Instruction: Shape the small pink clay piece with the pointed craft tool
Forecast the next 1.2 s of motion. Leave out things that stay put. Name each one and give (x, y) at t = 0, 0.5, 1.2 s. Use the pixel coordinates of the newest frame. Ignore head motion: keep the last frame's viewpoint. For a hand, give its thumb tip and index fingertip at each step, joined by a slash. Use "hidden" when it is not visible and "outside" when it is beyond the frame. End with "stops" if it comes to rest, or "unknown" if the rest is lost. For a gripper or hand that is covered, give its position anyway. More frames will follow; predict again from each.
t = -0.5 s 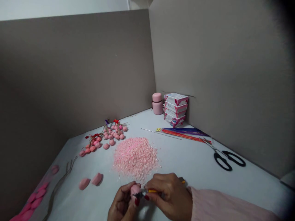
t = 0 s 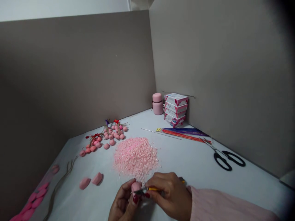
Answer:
small pink clay piece: hidden (129, 186) (118, 181)
pointed craft tool with orange handle: (151, 188) (154, 178) (154, 173)
right hand: (146, 190)/(145, 194) (149, 178)/(148, 183) (149, 173)/(150, 178)

